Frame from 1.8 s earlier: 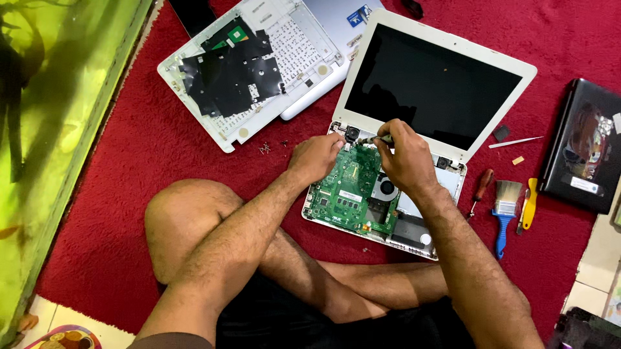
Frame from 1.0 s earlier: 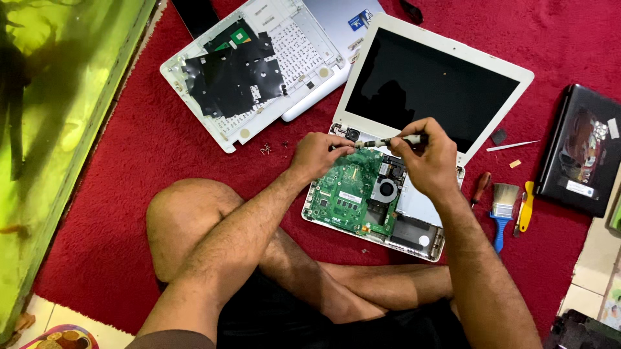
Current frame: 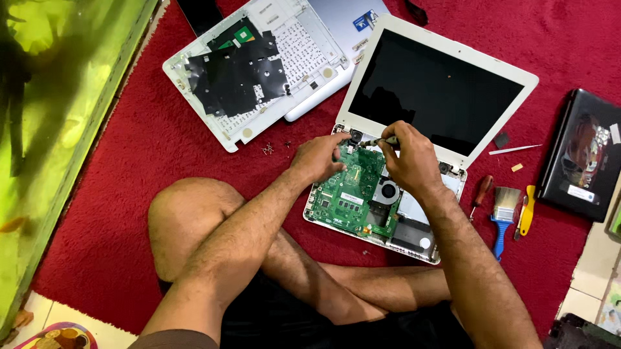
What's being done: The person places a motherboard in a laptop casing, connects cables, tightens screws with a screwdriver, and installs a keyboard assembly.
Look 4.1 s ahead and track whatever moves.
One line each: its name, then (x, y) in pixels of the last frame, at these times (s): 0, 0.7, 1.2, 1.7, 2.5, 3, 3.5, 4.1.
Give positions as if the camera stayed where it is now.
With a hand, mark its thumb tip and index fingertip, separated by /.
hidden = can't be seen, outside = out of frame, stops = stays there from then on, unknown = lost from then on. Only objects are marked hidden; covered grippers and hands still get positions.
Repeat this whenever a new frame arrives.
silver and black precision screwdriver: (382, 142) (377, 141) (371, 140) (370, 140) (364, 143) (367, 140) stops
left hand: (342, 169)/(350, 139) (342, 170)/(349, 142) (342, 166)/(350, 143) (341, 165)/(356, 143) (284, 153)/(285, 153) (284, 158)/(280, 152) (307, 141)/(300, 149) (315, 127)/(316, 135)
right hand: (381, 140)/(385, 136) (376, 141)/(377, 135) (372, 142)/(373, 140) (369, 143)/(370, 131) (364, 141)/(367, 132) (365, 138)/(363, 124) (367, 145)/(365, 107) (367, 142)/(365, 122)

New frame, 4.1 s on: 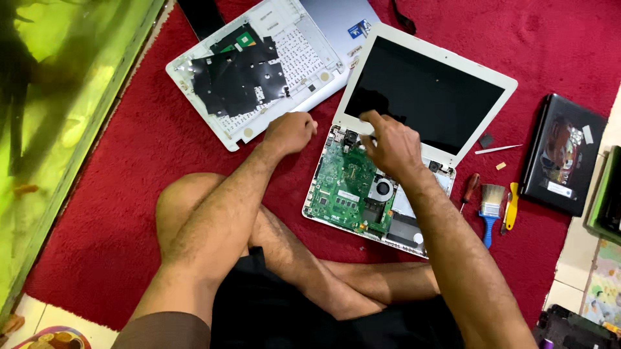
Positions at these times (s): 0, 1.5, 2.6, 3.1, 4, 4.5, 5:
silver and black precision screwdriver: (367, 139) (357, 135) (427, 161) (378, 176) (381, 178) (378, 166) (360, 152)
left hand: (314, 126)/(315, 134) (322, 131)/(322, 136) (331, 149)/(333, 143) (341, 168)/(343, 166) (341, 167)/(339, 170) (343, 159)/(344, 161) (322, 152)/(322, 149)
right hand: (364, 140)/(362, 121) (357, 136)/(360, 126) (412, 160)/(419, 152) (379, 178)/(381, 172) (378, 182)/(380, 175) (382, 168)/(383, 162) (361, 152)/(362, 150)

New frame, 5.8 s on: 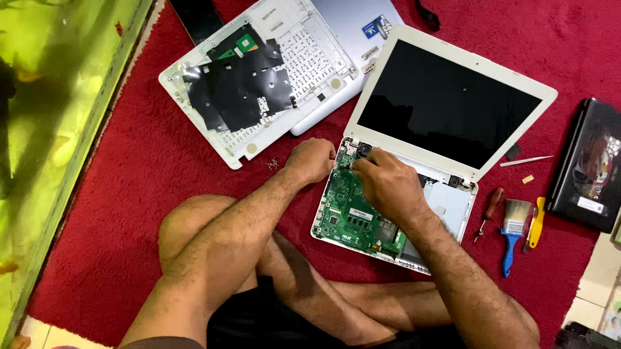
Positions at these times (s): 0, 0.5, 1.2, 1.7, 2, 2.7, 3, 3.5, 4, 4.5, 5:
silver and black precision screwdriver: (357, 165) (350, 158) (342, 158) (344, 157) (353, 163) (353, 157) (349, 156) (348, 154) (347, 156) (361, 160) (397, 254)
left hand: (335, 164)/(333, 162) (337, 156)/(339, 154) (349, 170)/(355, 161) (343, 171)/(354, 156) (335, 159)/(341, 152) (335, 160)/(338, 150) (338, 160)/(339, 150) (340, 158)/(341, 147) (333, 155)/(338, 146) (286, 143)/(288, 145) (307, 154)/(303, 154)
right hand: (356, 168)/(356, 169) (347, 163)/(353, 157) (353, 161)/(356, 158) (354, 160)/(358, 158) (353, 176)/(338, 144) (351, 169)/(350, 140) (348, 165)/(347, 149) (345, 167)/(344, 145) (350, 168)/(345, 147) (361, 171)/(362, 162) (398, 262)/(395, 251)

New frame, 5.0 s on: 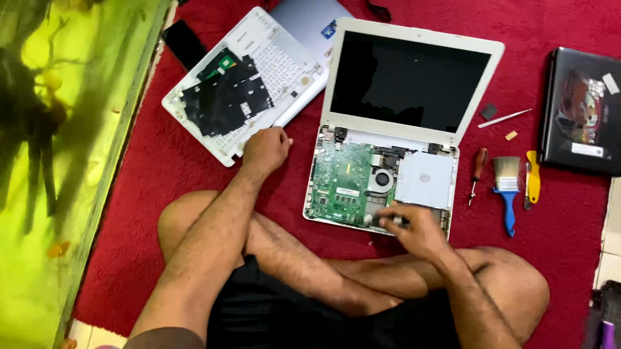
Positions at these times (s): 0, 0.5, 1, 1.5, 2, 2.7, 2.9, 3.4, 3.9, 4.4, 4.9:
white open laptop with exposed motherboard: (392, 132) (396, 135) (425, 98) (548, 88) (505, 116) (329, 71) (331, 83) (402, 116) (399, 123) (407, 127) (397, 123)
silver and black precision screwdriver: (386, 220) (364, 244) stops
left hand: (288, 141)/(285, 143) (328, 132)/(319, 132) (334, 93)/(331, 84) (480, 89)/(531, 56) (429, 47)/(457, 7) (197, 55)/(193, 39) (224, 72)/(223, 62) (329, 111)/(328, 106) (348, 132)/(323, 116) (331, 170)/(325, 152) (325, 183)/(318, 165)
right hand: (382, 222)/(378, 213) (437, 161)/(465, 153) (473, 130)/(490, 117) (507, 127)/(474, 105) (501, 145)/(442, 118) (381, 170)/(382, 168) (407, 176)/(406, 172) (468, 193)/(470, 188) (469, 197)/(472, 193) (475, 202)/(470, 188) (443, 205)/(446, 187)

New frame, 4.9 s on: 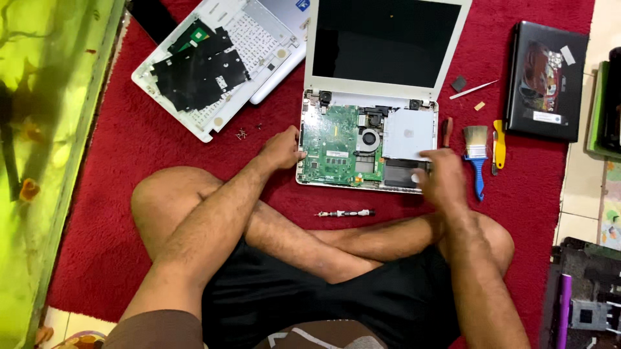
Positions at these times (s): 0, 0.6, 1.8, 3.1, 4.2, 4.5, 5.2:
white open laptop with exposed motherboard: (374, 94) (376, 92) (374, 114) stops
silver and black precision screwdriver: (345, 213) (369, 173) (369, 149) (367, 120) (323, 109) (320, 110) (315, 112)
left hand: (305, 158)/(298, 140) (307, 159)/(300, 132) (264, 124)/(259, 130) (317, 116)/(316, 112) (306, 126)/(316, 121) (303, 127)/(316, 120) (310, 50)/(306, 42)
right hand: (418, 172)/(421, 155) (361, 180)/(362, 169) (368, 155)/(371, 148) (361, 116)/(357, 111) (323, 108)/(324, 104) (321, 111)/(322, 109) (315, 112)/(311, 99)

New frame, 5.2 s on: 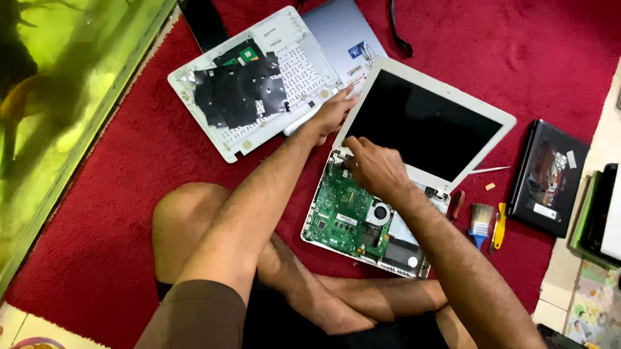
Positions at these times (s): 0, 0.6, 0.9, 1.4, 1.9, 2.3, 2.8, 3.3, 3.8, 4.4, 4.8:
silver and black precision screwdriver: (348, 161) (345, 156) (345, 158) (349, 158) (352, 160) (344, 156) (342, 155) (343, 156) (345, 151) (382, 157) (384, 158)
left hand: (353, 96)/(349, 85) (370, 95)/(362, 90) (324, 127)/(316, 127) (280, 151)/(277, 157) (287, 157)/(281, 154) (320, 135)/(311, 142) (335, 152)/(332, 148) (346, 139)/(345, 137) (342, 136)/(339, 142) (354, 146)/(354, 142) (352, 148)/(353, 144)
right hand: (349, 163)/(348, 149) (344, 156)/(349, 148) (343, 164)/(343, 145) (349, 166)/(343, 140) (355, 167)/(343, 142) (346, 156)/(348, 151) (345, 162)/(346, 147) (347, 167)/(345, 153) (349, 161)/(347, 151) (387, 159)/(390, 152) (387, 164)/(391, 154)

